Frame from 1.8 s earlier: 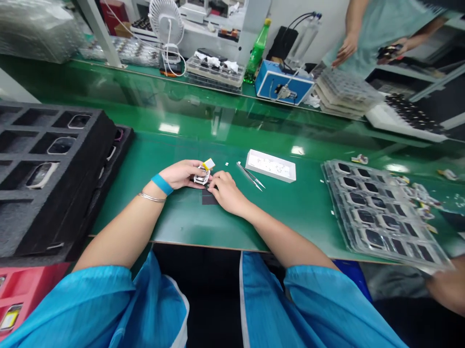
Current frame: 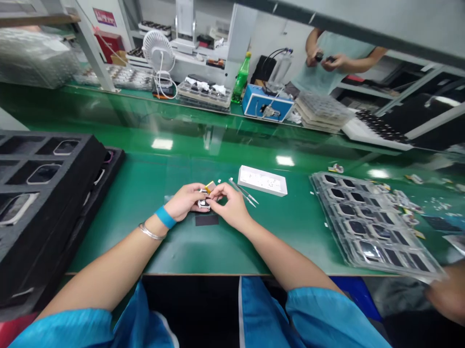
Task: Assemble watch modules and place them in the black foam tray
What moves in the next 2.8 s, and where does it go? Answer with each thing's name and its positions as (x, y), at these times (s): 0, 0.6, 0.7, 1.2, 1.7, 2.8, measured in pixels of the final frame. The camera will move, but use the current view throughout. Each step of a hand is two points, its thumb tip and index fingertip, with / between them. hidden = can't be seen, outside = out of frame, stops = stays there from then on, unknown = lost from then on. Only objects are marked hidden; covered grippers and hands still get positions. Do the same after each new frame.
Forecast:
watch module with yellow battery: (204, 199) (207, 202) (208, 202) (206, 196) (209, 195) outside
left hand: (213, 198)/(210, 194) (216, 200)/(215, 194) (216, 200)/(216, 193) (207, 193)/(211, 188) (218, 196)/(218, 187) outside
right hand: (208, 202)/(212, 198) (211, 189)/(212, 189) (212, 188)/(212, 190) (207, 196)/(202, 198) (207, 201)/(205, 183) (216, 190)/(216, 177)

